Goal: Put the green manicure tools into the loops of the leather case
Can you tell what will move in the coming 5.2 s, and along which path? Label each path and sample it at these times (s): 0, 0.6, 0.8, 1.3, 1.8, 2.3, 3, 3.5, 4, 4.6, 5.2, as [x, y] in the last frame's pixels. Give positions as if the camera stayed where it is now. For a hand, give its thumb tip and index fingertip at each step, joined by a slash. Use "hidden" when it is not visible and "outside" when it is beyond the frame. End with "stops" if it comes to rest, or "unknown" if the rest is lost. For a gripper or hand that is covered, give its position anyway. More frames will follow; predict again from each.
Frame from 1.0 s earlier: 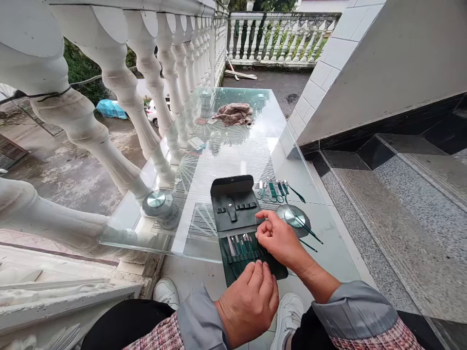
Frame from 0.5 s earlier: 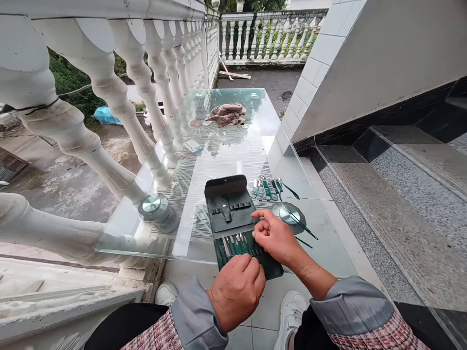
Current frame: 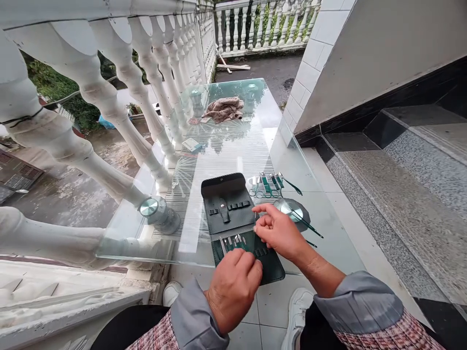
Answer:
slim green manicure tool with metal tip: [255, 221] [255, 225] [256, 224] [252, 225] [255, 229] [248, 231] [250, 242] [251, 251] [251, 251] [251, 251] [252, 257]
left hand: [255, 267]/[258, 269] [249, 248]/[250, 257] [251, 245]/[252, 256] [249, 246]/[250, 256] [249, 246]/[250, 256] [249, 246]/[249, 257] [248, 248]/[248, 256] [270, 284]/[270, 275] [283, 317]/[282, 301] [284, 334]/[284, 314] [281, 329]/[279, 312]
right hand: [257, 231]/[251, 215] [259, 232]/[253, 217] [260, 233]/[253, 219] [259, 234]/[250, 221] [258, 233]/[253, 224] [254, 234]/[243, 225] [250, 236]/[245, 241] [276, 226]/[271, 227] [299, 232]/[299, 234] [298, 234]/[300, 239] [259, 237]/[243, 235]

